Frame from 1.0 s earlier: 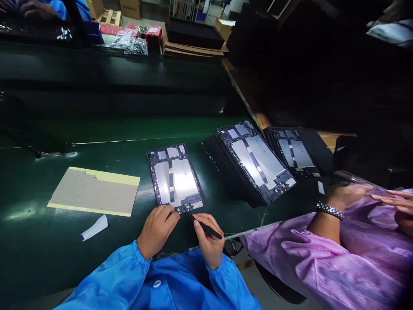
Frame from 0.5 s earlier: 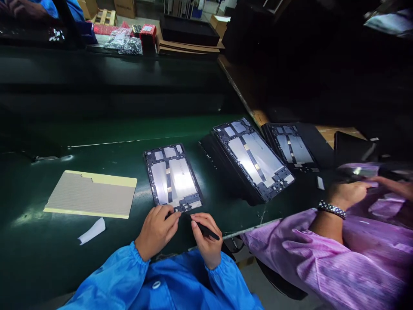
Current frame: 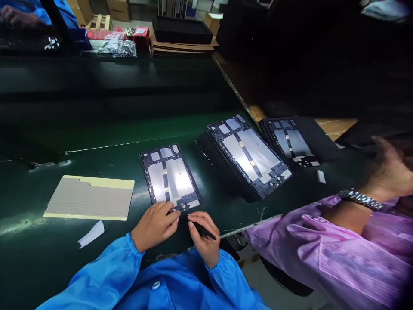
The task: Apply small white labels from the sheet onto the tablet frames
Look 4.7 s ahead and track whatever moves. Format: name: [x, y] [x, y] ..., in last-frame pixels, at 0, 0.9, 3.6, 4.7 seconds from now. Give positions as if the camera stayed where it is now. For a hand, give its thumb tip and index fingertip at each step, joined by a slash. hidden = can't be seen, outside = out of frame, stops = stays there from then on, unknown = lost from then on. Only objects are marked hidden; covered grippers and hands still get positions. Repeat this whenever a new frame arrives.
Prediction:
black tweezers: [203, 230] [212, 204] hidden [78, 193]
left hand: [202, 210]/[206, 208] [199, 213]/[203, 203] [114, 200]/[122, 190] [128, 197]/[119, 184]
right hand: [218, 215]/[213, 213] [237, 195]/[230, 188] unknown

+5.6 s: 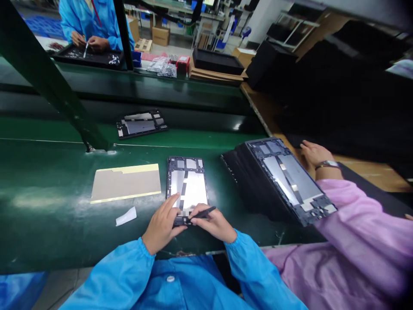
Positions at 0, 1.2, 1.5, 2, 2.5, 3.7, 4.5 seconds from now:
black tweezers: [203, 213] [144, 171] [130, 172] [127, 169] [211, 212] [218, 217] [170, 220]
small white label strip: [127, 216] [127, 216] [127, 216] [127, 216] [127, 216] [127, 216] [123, 228]
left hand: [210, 218]/[207, 210] [151, 185]/[151, 175] [151, 186]/[149, 175] [150, 185]/[149, 175] [213, 220]/[211, 207] [177, 222]/[178, 212] [152, 208]/[160, 210]
right hand: [218, 213]/[217, 210] [163, 164]/[168, 162] [146, 161]/[155, 158] [147, 159]/[155, 157] [228, 211]/[227, 208] [225, 211]/[226, 209] [177, 211]/[176, 209]

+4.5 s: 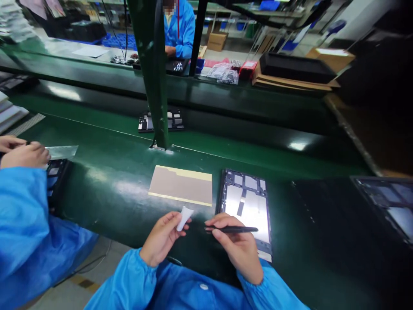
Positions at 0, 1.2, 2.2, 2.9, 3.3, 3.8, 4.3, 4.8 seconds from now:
black tweezers: [232, 229] [234, 244] [237, 254] [272, 258] [269, 267] [267, 277] [267, 290] [275, 301]
small white label strip: [185, 218] [214, 235] [218, 242] [219, 251] [222, 257] [219, 254] [218, 250] [217, 250]
left hand: [209, 208]/[211, 211] [231, 242]/[242, 241] [245, 241]/[240, 237] [248, 254]/[241, 252] [254, 264]/[243, 260] [250, 258]/[241, 258] [248, 253]/[240, 255] [249, 254]/[237, 257]
right hand: [240, 222]/[241, 220] [241, 246]/[238, 239] [257, 251]/[250, 238] [318, 256]/[290, 255] [275, 270]/[281, 265] [273, 274]/[271, 272] [276, 279]/[267, 272] [274, 287]/[268, 275]

